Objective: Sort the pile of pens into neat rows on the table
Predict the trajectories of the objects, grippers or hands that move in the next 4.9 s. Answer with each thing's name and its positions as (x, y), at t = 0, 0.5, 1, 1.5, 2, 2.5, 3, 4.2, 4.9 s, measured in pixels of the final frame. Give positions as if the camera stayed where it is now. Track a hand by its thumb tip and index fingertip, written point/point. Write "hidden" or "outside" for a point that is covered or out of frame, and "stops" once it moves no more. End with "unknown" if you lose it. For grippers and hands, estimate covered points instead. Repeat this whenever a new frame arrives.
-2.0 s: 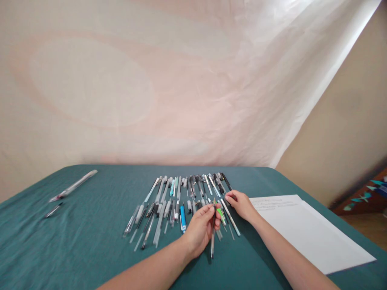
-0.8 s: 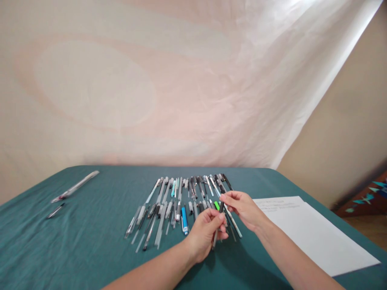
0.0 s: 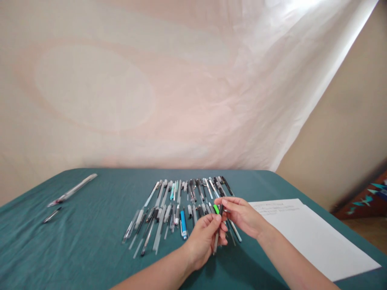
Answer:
clear pen with black grip: (218, 230) (217, 229) (219, 230) (218, 232) (218, 230) (218, 231) (218, 231) (222, 238) (221, 232)
left hand: (220, 215)/(225, 222) (219, 214)/(225, 221) (221, 215)/(226, 222) (221, 216)/(226, 222) (220, 216)/(226, 221) (220, 217)/(226, 221) (220, 216)/(226, 221) (224, 219)/(230, 230) (222, 217)/(228, 225)
right hand: (223, 201)/(218, 203) (223, 200)/(219, 203) (223, 202)/(220, 205) (226, 198)/(223, 201) (234, 214)/(238, 219) (234, 208)/(236, 212) (230, 199)/(229, 207) (232, 200)/(233, 208) (224, 207)/(223, 212)

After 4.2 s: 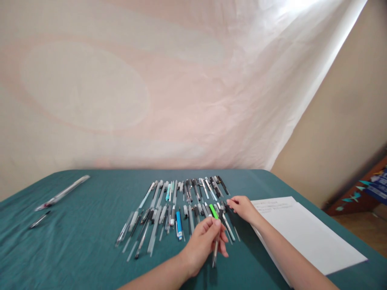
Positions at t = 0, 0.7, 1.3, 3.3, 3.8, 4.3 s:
clear pen with black grip: (217, 238) (216, 233) (232, 219) (232, 224) stops
frosted translucent pen: (72, 187) (72, 187) (72, 187) (63, 191) (156, 181) (212, 214)
left hand: (219, 219)/(225, 230) (217, 217)/(223, 225) (223, 222)/(226, 225) (79, 189)/(80, 188) (163, 178)/(168, 180) (219, 206)/(221, 212)
right hand: (228, 200)/(229, 207) (218, 207)/(218, 212) (228, 203)/(230, 209) unknown

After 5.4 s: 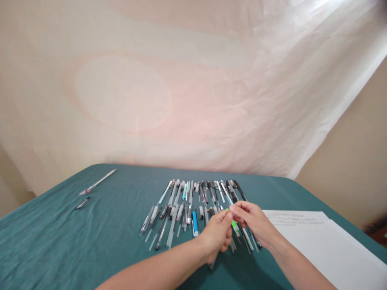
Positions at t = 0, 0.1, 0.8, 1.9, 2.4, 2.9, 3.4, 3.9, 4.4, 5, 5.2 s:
frosted translucent pen: (221, 238) (221, 238) (223, 243) (224, 235) (213, 210) (214, 195) stops
left hand: (233, 212)/(236, 222) (233, 211)/(237, 222) (230, 213)/(234, 221) (225, 204)/(229, 209) (205, 185)/(208, 185) (212, 190)/(213, 190) (212, 190)/(212, 192) (213, 191)/(211, 195) stops
right hand: (233, 206)/(236, 216) (233, 206)/(236, 216) (249, 202)/(248, 203) (246, 203)/(243, 203) (220, 225)/(219, 236) (229, 208)/(227, 219) (233, 205)/(230, 215) (232, 206)/(231, 213) (234, 204)/(231, 212) (232, 207)/(230, 209) (233, 205)/(228, 210)

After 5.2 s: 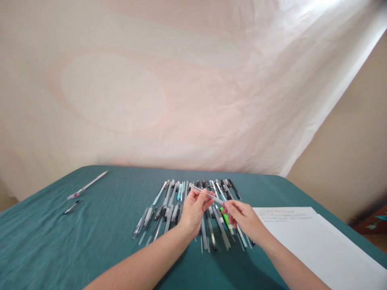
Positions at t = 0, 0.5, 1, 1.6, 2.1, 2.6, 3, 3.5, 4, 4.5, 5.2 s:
frosted translucent pen: (209, 195) (209, 196) (209, 196) (208, 196) (210, 196) (209, 197) (211, 199) (202, 196) (204, 196) (205, 197) (230, 217)
left hand: (205, 191)/(204, 196) (205, 191)/(203, 196) (205, 191)/(204, 195) (203, 190)/(202, 195) (204, 191)/(204, 197) (206, 192)/(204, 198) (208, 194)/(205, 198) (198, 188)/(199, 192) (201, 191)/(202, 194) (204, 192)/(204, 196) (227, 211)/(228, 215)
right hand: (227, 204)/(222, 210) (225, 209)/(224, 208) (225, 207)/(224, 209) (234, 209)/(231, 207) (243, 213)/(248, 215) (242, 207)/(247, 212) (228, 212)/(228, 216) (282, 233)/(277, 233) (281, 238)/(286, 243) (277, 245)/(281, 251) (230, 224)/(234, 230)

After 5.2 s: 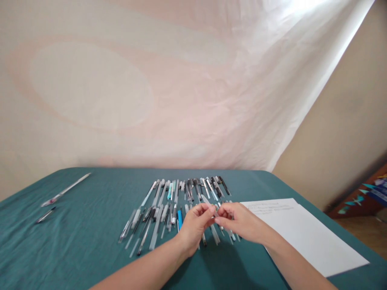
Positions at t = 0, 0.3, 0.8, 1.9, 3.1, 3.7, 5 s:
frosted translucent pen: (216, 214) (239, 208) (244, 219) (240, 215) stops
black pen: (224, 185) (224, 185) (224, 185) (223, 183) (231, 188) (218, 187) (203, 195)
left hand: (215, 208)/(217, 212) (219, 213)/(219, 210) (217, 213)/(219, 210) (208, 215)/(210, 215) (208, 212)/(211, 214) (209, 204)/(212, 201) (207, 202)/(212, 198)
right hand: (218, 221)/(222, 226) (238, 210)/(240, 214) (242, 215)/(248, 222) (225, 183)/(228, 181) (231, 192)/(233, 193) (217, 191)/(217, 191) (216, 174)/(216, 176)

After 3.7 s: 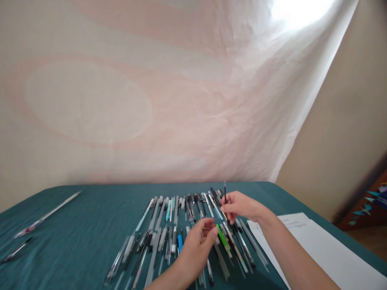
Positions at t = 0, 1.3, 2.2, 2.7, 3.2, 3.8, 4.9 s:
black pen: (226, 209) (210, 222) (213, 222) (208, 223) (208, 223) (208, 221) (206, 224)
right hand: (224, 211)/(224, 210) (223, 193)/(223, 194) (225, 192)/(225, 194) (233, 183)/(226, 188) (229, 200)/(223, 193) (226, 198)/(224, 197) (218, 205)/(217, 203)

